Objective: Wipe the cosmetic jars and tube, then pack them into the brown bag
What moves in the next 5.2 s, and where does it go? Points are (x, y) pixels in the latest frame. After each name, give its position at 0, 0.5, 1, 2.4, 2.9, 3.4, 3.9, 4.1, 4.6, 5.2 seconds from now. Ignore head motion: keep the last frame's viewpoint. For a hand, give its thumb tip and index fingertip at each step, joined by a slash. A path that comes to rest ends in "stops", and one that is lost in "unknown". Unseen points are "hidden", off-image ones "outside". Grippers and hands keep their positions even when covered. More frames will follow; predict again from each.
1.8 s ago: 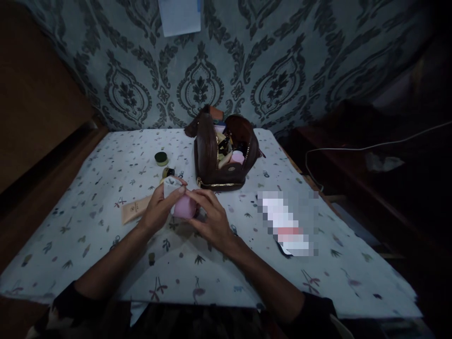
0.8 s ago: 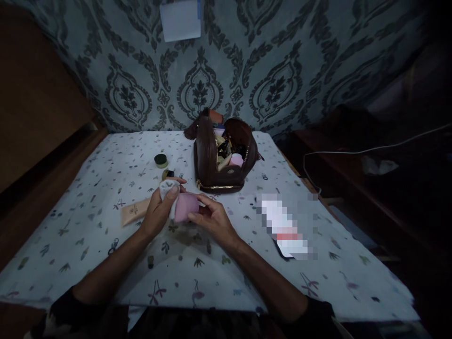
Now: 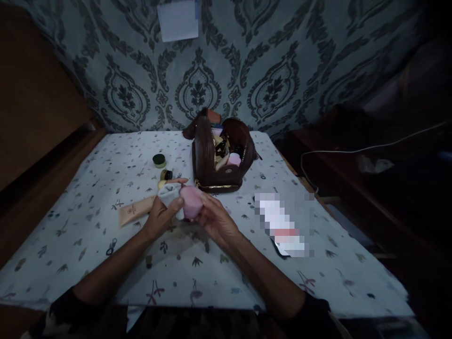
pink cosmetic jar: (191, 202) (193, 196) (192, 195) (225, 133) (223, 137) (227, 136) hidden hidden hidden (224, 143)
white wiping cloth: (170, 198) (172, 196) (175, 199) hidden hidden (187, 205) (188, 206) (187, 207) (188, 207) (155, 186)
left hand: (183, 196)/(184, 180) (189, 203)/(186, 178) (192, 207)/(187, 178) unknown
right hand: (199, 196)/(191, 195) (203, 193)/(198, 190) (196, 199)/(195, 189) (232, 138)/(230, 132) (227, 139)/(227, 137) (232, 143)/(231, 139) (219, 140)/(221, 142) (221, 140)/(220, 142) (225, 144)/(225, 147) (233, 138)/(231, 147)

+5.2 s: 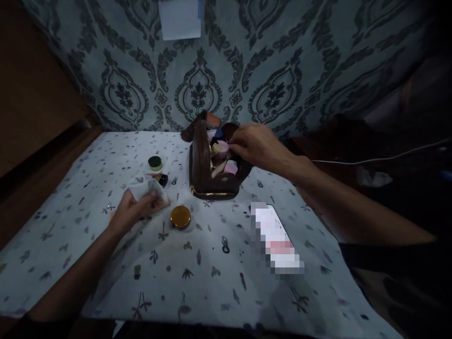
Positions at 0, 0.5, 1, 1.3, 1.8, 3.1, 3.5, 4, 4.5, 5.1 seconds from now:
white wiping cloth: (147, 192) (185, 222) (178, 223) (175, 217) (167, 213) (169, 217) (166, 213) (165, 215) (169, 220) (174, 227)
red jar with gold lid: (180, 218) (184, 223) (189, 228) (186, 225) (185, 218) (186, 221) (184, 214) (184, 215) (188, 218) (192, 221)
left hand: (161, 189)/(160, 176) (181, 225)/(192, 209) (185, 223)/(188, 212) (181, 220)/(186, 209) (174, 208)/(182, 201) (179, 225)/(187, 209) (178, 218)/(177, 208) (178, 219)/(180, 210) (175, 220)/(183, 202) (184, 242)/(189, 203)
right hand: (231, 145)/(229, 153) (201, 220)/(190, 203) (180, 236)/(179, 213) (180, 237)/(180, 214) (176, 234)/(184, 208) (186, 227)/(186, 201) (184, 225)/(181, 215) (192, 224)/(184, 213) stops

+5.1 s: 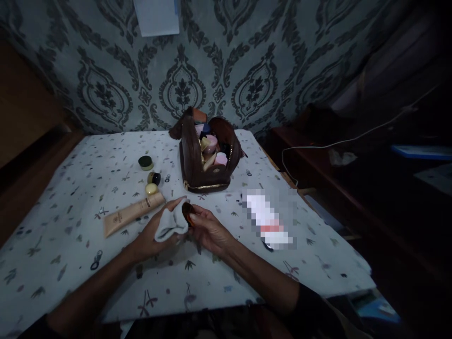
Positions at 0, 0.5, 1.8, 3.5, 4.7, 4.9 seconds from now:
white wiping cloth: (172, 222) (159, 210) (162, 194) (160, 228) (168, 217) (169, 216)
red jar with gold lid: (189, 216) (184, 213) (180, 215) (172, 205) (227, 133) (225, 129)
left hand: (183, 235)/(184, 198) (172, 207)/(176, 201) (176, 207)/(173, 178) (158, 205)/(178, 217) unknown
right hand: (189, 215)/(183, 208) (186, 216)/(178, 206) (189, 209)/(186, 204) (170, 220)/(174, 195) (223, 141)/(226, 133) (220, 138)/(226, 131)

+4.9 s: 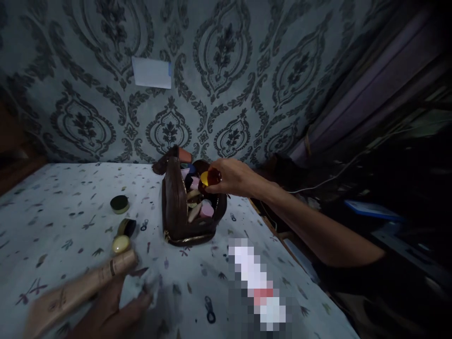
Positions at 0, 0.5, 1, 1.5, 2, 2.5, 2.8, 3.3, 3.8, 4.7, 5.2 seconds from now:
white wiping cloth: (138, 290) (198, 211) (190, 210) (188, 208) (190, 207) (170, 183) (115, 197) hidden hidden (160, 282) (148, 294)
red jar with gold lid: (210, 178) (211, 172) (199, 186) (195, 189) stops
green jar with dark lid: (119, 204) (119, 204) (119, 204) (119, 204) (119, 204) (119, 204) (119, 204) (119, 204) (120, 205) (138, 246) (156, 288)
small jar with black lid: (127, 228) (127, 228) (127, 228) (127, 228) (127, 228) (127, 228) (127, 228) (118, 226) (110, 224) stops
left hand: (141, 285)/(149, 265) (194, 218)/(193, 210) (181, 217)/(186, 209) (181, 213)/(190, 205) (181, 212)/(190, 205) (173, 192)/(171, 193) (119, 201)/(120, 194) (132, 226)/(126, 221) (118, 206)/(113, 198) (167, 288)/(174, 258) (153, 273)/(154, 281)
right hand: (206, 188)/(211, 181) (213, 177)/(214, 172) (199, 196)/(202, 187) (201, 197)/(199, 188) (199, 195)/(195, 189) (197, 197)/(187, 195) (200, 196)/(189, 195) (164, 264)/(152, 260) (154, 282)/(146, 279) (172, 280)/(162, 269) (164, 294)/(156, 271)

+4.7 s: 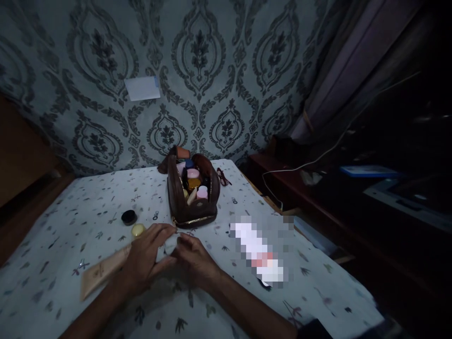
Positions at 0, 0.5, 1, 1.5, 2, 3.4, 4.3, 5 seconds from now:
white wiping cloth: (168, 248) (158, 253) (167, 259) (155, 259) (146, 264) (146, 282) hidden (155, 258)
green jar with dark lid: (149, 229) (167, 256) (175, 259) (168, 256) (158, 263) (155, 275) (159, 251) (161, 254)
left hand: (174, 251)/(178, 232) (160, 238)/(162, 246) (169, 253)/(173, 246) (160, 249)/(161, 246) (153, 242)/(152, 239) (162, 242)/(168, 246) unknown
right hand: (174, 242)/(169, 240) (169, 250)/(165, 242) (170, 250)/(165, 244) (166, 256)/(166, 249) (155, 276)/(160, 254) (158, 292)/(154, 257) (157, 266)/(171, 240) (165, 249)/(168, 253)

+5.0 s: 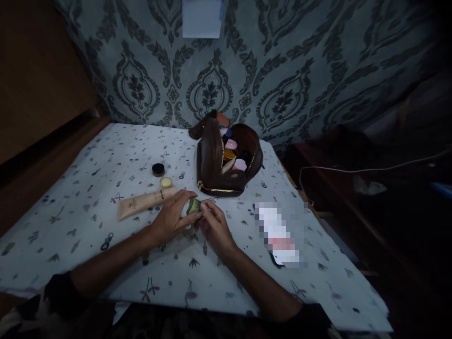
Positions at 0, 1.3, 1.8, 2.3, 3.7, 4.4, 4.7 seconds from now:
white wiping cloth: (186, 209) (183, 216) (191, 221) (189, 230) (197, 223) (199, 222) (201, 221)
green jar with dark lid: (195, 207) (195, 209) (200, 223) (206, 204) (234, 143) (225, 150) (227, 148)
left hand: (200, 211)/(199, 198) (187, 195)/(188, 202) (195, 214)/(201, 201) (191, 207)/(196, 202) (200, 229)/(201, 229) (206, 228)/(201, 232) (209, 228)/(203, 231)
right hand: (199, 204)/(198, 209) (192, 221)/(197, 203) (190, 232)/(188, 212) (199, 215)/(203, 196) (230, 148)/(233, 142) (221, 162)/(219, 146) (222, 157)/(222, 148)

